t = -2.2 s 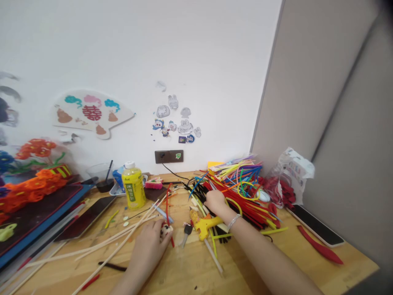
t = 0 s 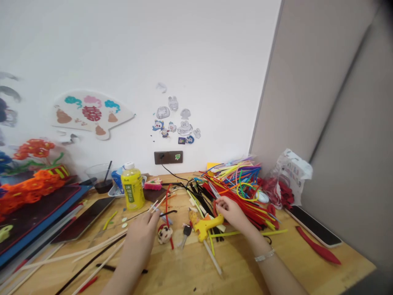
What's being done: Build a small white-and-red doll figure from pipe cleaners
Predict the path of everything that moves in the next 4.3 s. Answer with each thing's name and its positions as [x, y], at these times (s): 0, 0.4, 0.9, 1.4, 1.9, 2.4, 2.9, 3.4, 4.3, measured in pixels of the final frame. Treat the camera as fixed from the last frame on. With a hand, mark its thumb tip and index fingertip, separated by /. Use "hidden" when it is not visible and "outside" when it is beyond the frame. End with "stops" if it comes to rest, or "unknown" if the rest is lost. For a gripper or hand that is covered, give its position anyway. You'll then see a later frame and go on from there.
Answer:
long black pipe cleaner: [115, 243] [122, 243] [124, 240] [122, 242] [123, 244] [117, 238] [125, 236] [134, 234] [142, 232]
yellow hot glue gun: [205, 225] [206, 228] [206, 229] [218, 198] [220, 199] stops
small cream-colored snips: hidden hidden hidden [217, 223] [217, 223] [210, 224] [201, 217] [203, 230] [204, 233]
left hand: [152, 222]/[161, 213] [154, 222]/[161, 214] [155, 223]/[161, 223] [157, 221]/[160, 223] [157, 219]/[162, 214] [164, 224]/[166, 223] [168, 227]/[170, 222] [172, 232]/[177, 231] [171, 232]/[177, 234]
right hand: [219, 209]/[215, 205] [206, 231]/[201, 221] [209, 235]/[201, 223] [220, 205]/[217, 194] [221, 206]/[220, 200] [213, 227]/[212, 220] [196, 223]/[191, 216] [197, 229]/[193, 226] [196, 230]/[193, 232]

